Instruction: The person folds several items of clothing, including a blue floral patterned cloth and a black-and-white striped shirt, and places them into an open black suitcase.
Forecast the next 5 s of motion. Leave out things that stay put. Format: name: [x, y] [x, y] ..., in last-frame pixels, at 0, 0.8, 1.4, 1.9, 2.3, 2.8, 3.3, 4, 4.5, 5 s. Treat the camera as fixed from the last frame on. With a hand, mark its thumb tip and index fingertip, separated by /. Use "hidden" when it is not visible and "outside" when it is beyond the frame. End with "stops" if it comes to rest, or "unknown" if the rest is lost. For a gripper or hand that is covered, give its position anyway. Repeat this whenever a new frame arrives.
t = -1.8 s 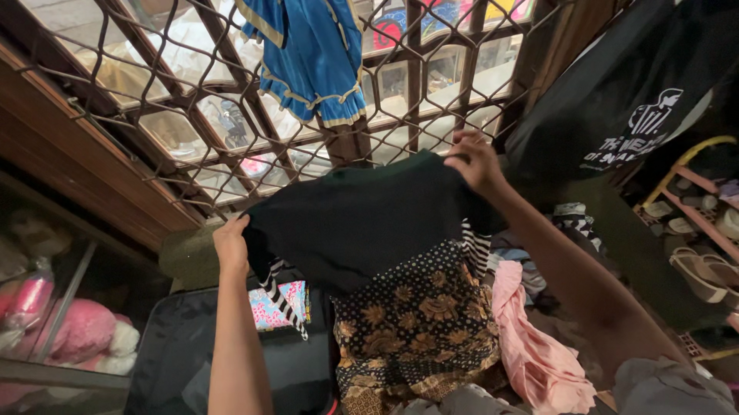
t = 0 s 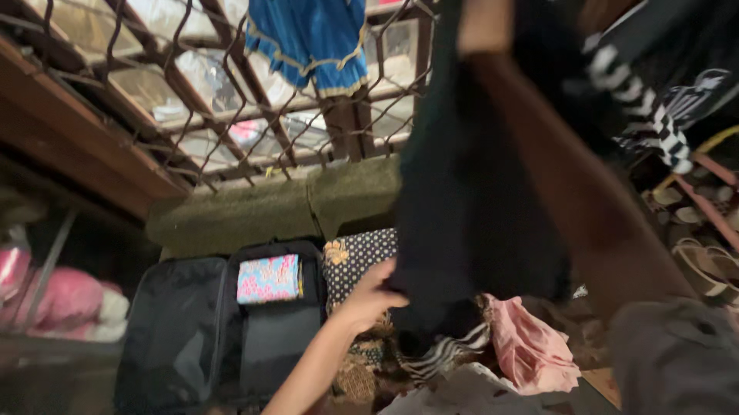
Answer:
black shirt with black-and-white striped sleeves: [473, 196] [416, 249] [413, 259] [416, 256] [411, 241] [408, 248] [406, 245] [410, 258] [402, 251] [410, 253]
left hand: [404, 302]/[401, 260] [367, 302]/[355, 305] [368, 287]/[352, 260] [374, 290]/[357, 269] [399, 263]/[387, 239] [383, 256]/[366, 235] [401, 253]/[392, 234] [334, 267]/[333, 268] [353, 243]/[341, 237] [370, 268]/[356, 248]

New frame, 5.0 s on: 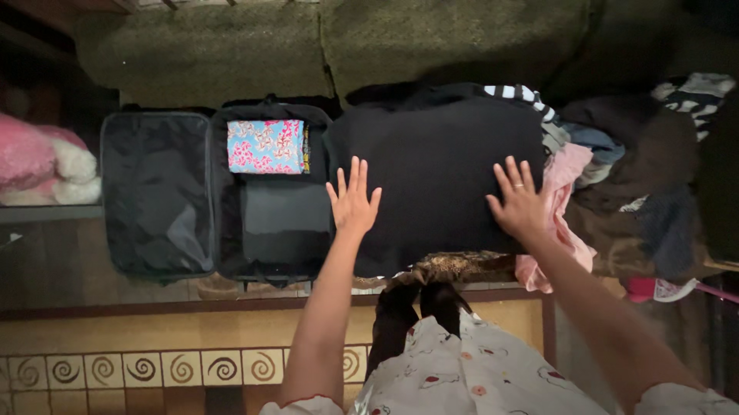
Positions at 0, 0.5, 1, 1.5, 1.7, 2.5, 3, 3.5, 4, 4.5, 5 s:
black shirt with black-and-white striped sleeves: [436, 175] [438, 184] [436, 185] [444, 188] [440, 184] [439, 164] [430, 172] [430, 170] [434, 156] [442, 156] [443, 152]
left hand: [381, 191]/[362, 161] [349, 241]/[349, 246] [364, 266]/[363, 257] [374, 283]/[353, 266] [348, 244]/[339, 245] [331, 163]/[315, 167] [447, 217]/[449, 185] [447, 220]/[447, 180] [447, 216]/[445, 175] [456, 212]/[442, 169] [453, 211]/[440, 167]
right hand: [486, 196]/[494, 165] [559, 226]/[549, 231] [570, 236]/[563, 230] [589, 240]/[588, 229] [597, 214]/[596, 206] [556, 150]/[566, 135] [536, 189]/[524, 202] [558, 198]/[551, 198] [476, 189]/[485, 159] [496, 183]/[508, 151] [462, 198]/[470, 161]

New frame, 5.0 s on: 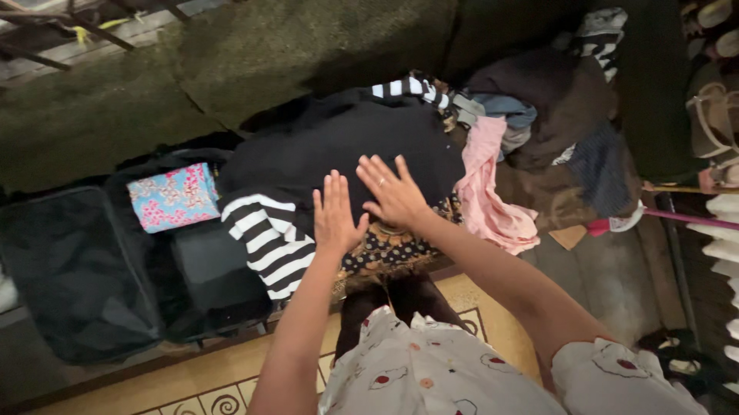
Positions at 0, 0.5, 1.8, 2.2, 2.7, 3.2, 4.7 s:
black shirt with black-and-white striped sleeves: [337, 161] [352, 161] [339, 163] [336, 173] [343, 174] [328, 182] [313, 191]
left hand: [365, 215]/[339, 176] [371, 217]/[345, 178] [344, 206]/[322, 176] [288, 259]/[256, 250] [284, 252]/[280, 258] [222, 199]/[233, 194] [263, 213]/[234, 209]
right hand: [368, 202]/[365, 164] [445, 162]/[439, 146] [378, 181]/[370, 147] [377, 182]/[369, 150] [311, 236]/[285, 206] [294, 209]/[295, 186] outside/[226, 25]

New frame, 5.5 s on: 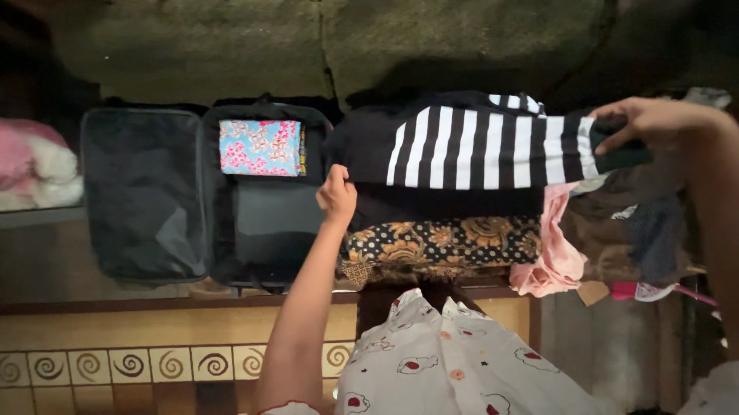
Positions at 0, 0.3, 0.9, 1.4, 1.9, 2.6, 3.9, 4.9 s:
left hand: [345, 181]/[343, 175] [347, 196]/[354, 181] [367, 198]/[367, 180] [459, 183]/[441, 138] [454, 187]/[435, 140] [457, 206]/[460, 152] [467, 176]/[449, 136] [448, 186]/[439, 148]
right hand: [599, 154]/[585, 130] [589, 167]/[589, 160] [570, 159]/[581, 152] [477, 184]/[484, 150] [544, 180]/[534, 188] [559, 185]/[560, 172] [470, 172]/[483, 139] [499, 170]/[524, 132]

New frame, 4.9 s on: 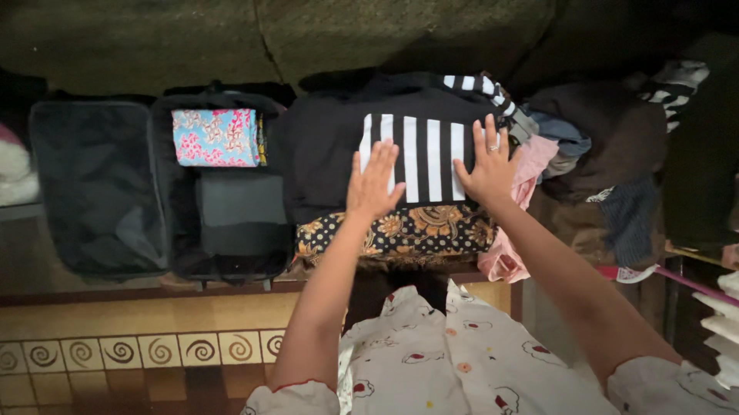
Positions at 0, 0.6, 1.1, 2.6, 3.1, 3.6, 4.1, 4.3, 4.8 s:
black shirt with black-and-white striped sleeves: [398, 144] [387, 145] [386, 148] [376, 141] [380, 143] [368, 143] [368, 144] [369, 142] [362, 139]
left hand: [404, 181]/[393, 143] [299, 209]/[293, 183] [294, 202]/[294, 188] [336, 178]/[321, 152] [351, 187]/[318, 156] [265, 197]/[270, 191] [291, 200]/[290, 195] [293, 198]/[290, 195] [273, 181]/[270, 172]
right hand: [457, 162]/[478, 122] [461, 156]/[482, 119] [338, 205]/[331, 184] [349, 178]/[338, 156] [360, 129]/[355, 97] [354, 131]/[350, 100] [359, 128]/[357, 100] [360, 125]/[359, 99] [361, 121]/[363, 97]

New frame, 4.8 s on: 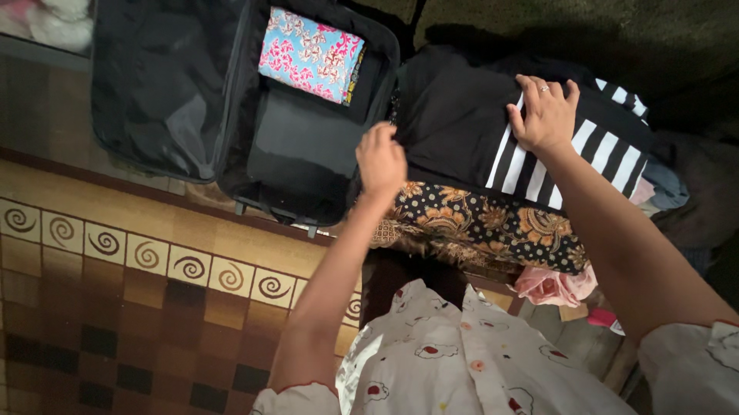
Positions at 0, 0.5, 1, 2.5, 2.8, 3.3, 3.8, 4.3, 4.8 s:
black shirt with black-and-white striped sleeves: [510, 127] [513, 131] [522, 146] [547, 146] [602, 144] [511, 171] [506, 164] [539, 165] [528, 165]
left hand: [392, 138]/[394, 127] [471, 191]/[462, 137] [505, 170]/[516, 126] [408, 140]/[397, 121] [419, 109]/[404, 82] [394, 203]/[379, 179] [387, 191]/[367, 164] [520, 203]/[532, 168] [452, 185]/[449, 151]
right hand: [510, 106]/[523, 81] [511, 108]/[537, 70] [550, 178]/[573, 146] [660, 204]/[645, 192] outside [603, 280]/[603, 267] [607, 260]/[600, 258] [544, 203]/[557, 172] [537, 201]/[558, 172]

